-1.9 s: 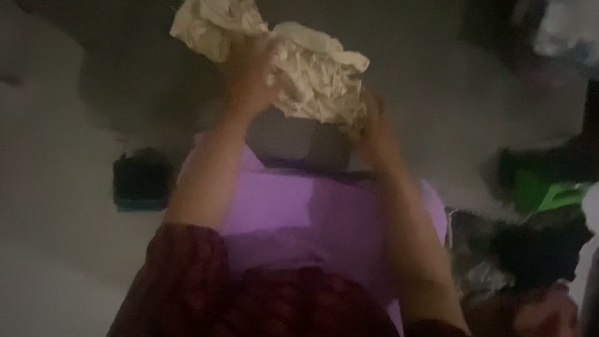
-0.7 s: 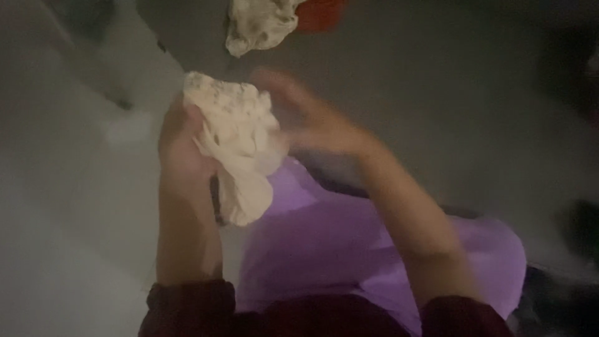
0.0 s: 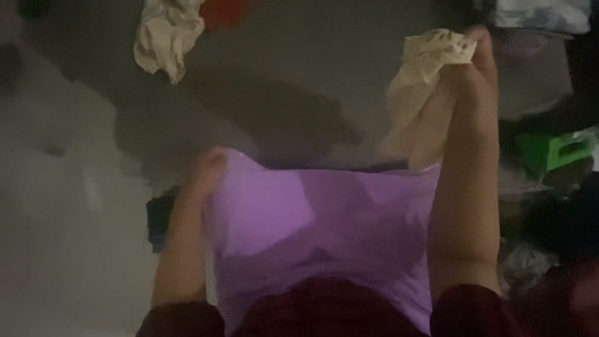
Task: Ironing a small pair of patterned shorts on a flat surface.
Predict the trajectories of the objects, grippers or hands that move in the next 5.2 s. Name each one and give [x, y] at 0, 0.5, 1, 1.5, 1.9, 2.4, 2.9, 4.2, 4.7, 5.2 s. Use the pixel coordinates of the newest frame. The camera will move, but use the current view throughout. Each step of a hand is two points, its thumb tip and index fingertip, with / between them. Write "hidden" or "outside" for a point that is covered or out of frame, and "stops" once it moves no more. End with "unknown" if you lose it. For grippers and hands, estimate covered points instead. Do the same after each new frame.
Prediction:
cream patterned shorts: [426, 84] [380, 120] [365, 30] [320, 91] [329, 78] [360, 114] [334, 118] [317, 140] stops
left hand: [223, 154]/[223, 152] [295, 115]/[297, 107] [312, 4]/outside [303, 128]/[296, 121] [323, 124]/[322, 108] [371, 184]/[364, 181] [290, 104]/[294, 110] [326, 147]/[332, 130] [321, 147]/[328, 133] [319, 145]/[326, 133]
right hand: [456, 57]/[466, 47] [410, 108]/[400, 90] outside [310, 147]/[304, 137] [316, 140]/[317, 140] [303, 146]/[305, 135] [299, 144]/[303, 125] [323, 138]/[325, 132] stops

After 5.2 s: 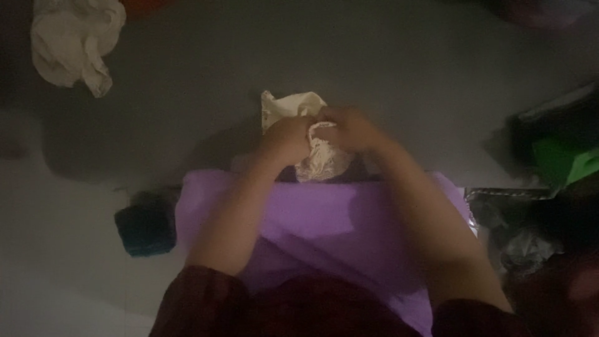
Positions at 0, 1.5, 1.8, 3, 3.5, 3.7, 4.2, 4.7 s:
cream patterned shorts: [309, 134] [290, 95] [340, 99] [333, 117] [319, 93] [321, 81] [322, 86] [333, 59]
left hand: [310, 139]/[317, 123] [328, 132]/[326, 123] [362, 158]/[361, 147] [312, 122]/[313, 118] [265, 92]/[268, 74] [321, 141]/[326, 116] [281, 103]/[272, 86] [187, 25]/[190, 28]
right hand: [313, 133]/[317, 124] [315, 132]/[303, 130] [330, 132]/[320, 125] [327, 114]/[317, 100] [395, 81]/[405, 77] [325, 114]/[330, 89] [351, 95]/[361, 74] outside/[471, 11]

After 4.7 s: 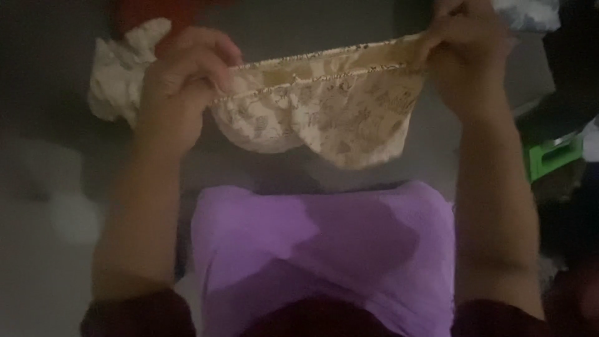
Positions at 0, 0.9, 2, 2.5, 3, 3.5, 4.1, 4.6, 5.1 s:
cream patterned shorts: [323, 105] [311, 92] [325, 140] [437, 145] [311, 83] [311, 77] [311, 89] [305, 87] [305, 86]
left hand: [213, 92]/[215, 95] [234, 72]/[229, 55] [272, 154]/[280, 145] [349, 183]/[369, 145] [268, 99]/[235, 80] [332, 182]/[332, 161] [331, 163]/[323, 152] [273, 125]/[261, 104] [249, 119]/[248, 127]
right hand: [414, 40]/[431, 59] [394, 75]/[391, 43] [382, 142]/[385, 135] [473, 116]/[468, 95] unknown

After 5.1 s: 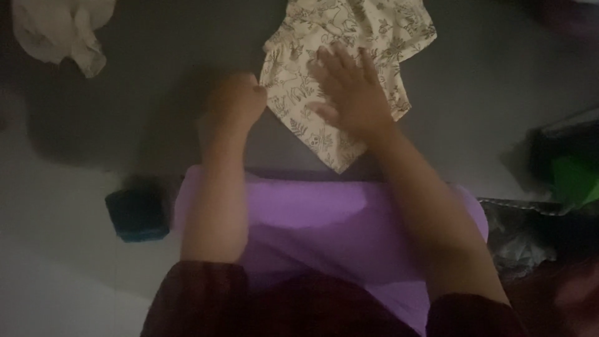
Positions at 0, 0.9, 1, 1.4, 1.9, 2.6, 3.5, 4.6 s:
green and white clothes iron: [573, 168] [573, 168] [573, 168] [573, 168] [573, 168] [573, 168] [573, 168] [563, 82]
left hand: [261, 86]/[257, 94] [252, 82]/[250, 89] [253, 85]/[250, 91] [256, 83]/[252, 82] [344, 124]/[333, 65] [345, 144]/[328, 81] [351, 135]/[347, 94] [261, 76]/[254, 80]
right hand: [309, 106]/[310, 62] [301, 96]/[306, 52] [295, 108]/[297, 61] [291, 98]/[298, 52] [335, 87]/[344, 49] [370, 119]/[397, 67] outside [573, 74]/[580, 71]

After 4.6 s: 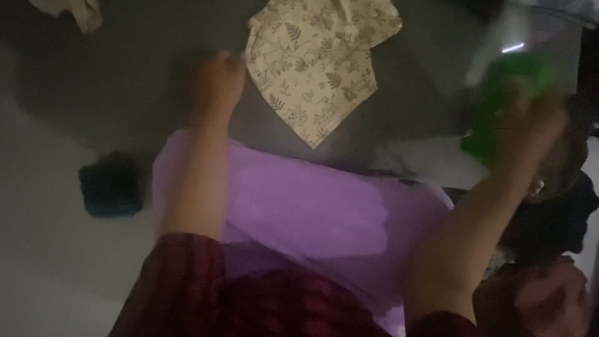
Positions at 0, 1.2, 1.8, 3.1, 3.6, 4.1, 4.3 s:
green and white clothes iron: [507, 98] [286, 115] [276, 106] [280, 121] [274, 98] stops
left hand: [240, 57]/[233, 60] [254, 75]/[250, 78] [247, 69]/[241, 73] [238, 60]/[235, 63] [241, 67]/[236, 71] [248, 40]/[239, 25] [247, 34]/[243, 24]
right hand: [518, 93]/[523, 91] [297, 109]/[320, 98] [282, 100]/[305, 87] [283, 120]/[300, 106] [279, 83]/[305, 76] [282, 90]/[307, 78] [286, 87]/[312, 79]

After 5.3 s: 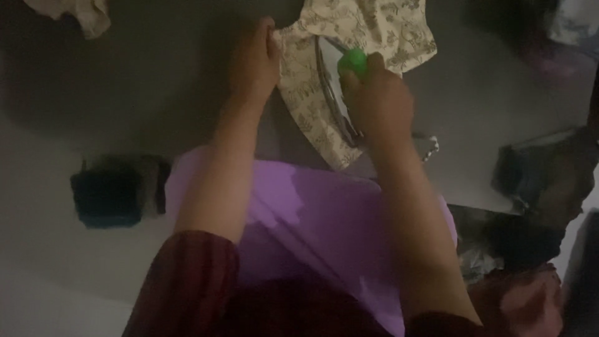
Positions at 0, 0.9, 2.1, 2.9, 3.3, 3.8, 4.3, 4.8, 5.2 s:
cream patterned shorts: [348, 58] [349, 76] [349, 76] [349, 76] [351, 86] [341, 85] [341, 80] [347, 83] [348, 83]
green and white clothes iron: [352, 89] [394, 115] [428, 135] [382, 127] [360, 140] [337, 143] [320, 136] [323, 132] [324, 120]
left hand: [274, 37]/[271, 24] [344, 115]/[339, 63] [342, 118]/[341, 62] [323, 89]/[338, 65] [305, 55]/[297, 47] [269, 48]/[262, 49] [262, 57]/[260, 51] [265, 61]/[266, 32] [265, 63]/[263, 28]
right hand: [344, 76]/[368, 69] [385, 106]/[408, 103] [424, 125]/[444, 116] [375, 125]/[397, 114] [348, 141]/[371, 128] [321, 143]/[346, 135] [301, 139]/[325, 124] [310, 126]/[338, 115] [311, 113]/[337, 103]

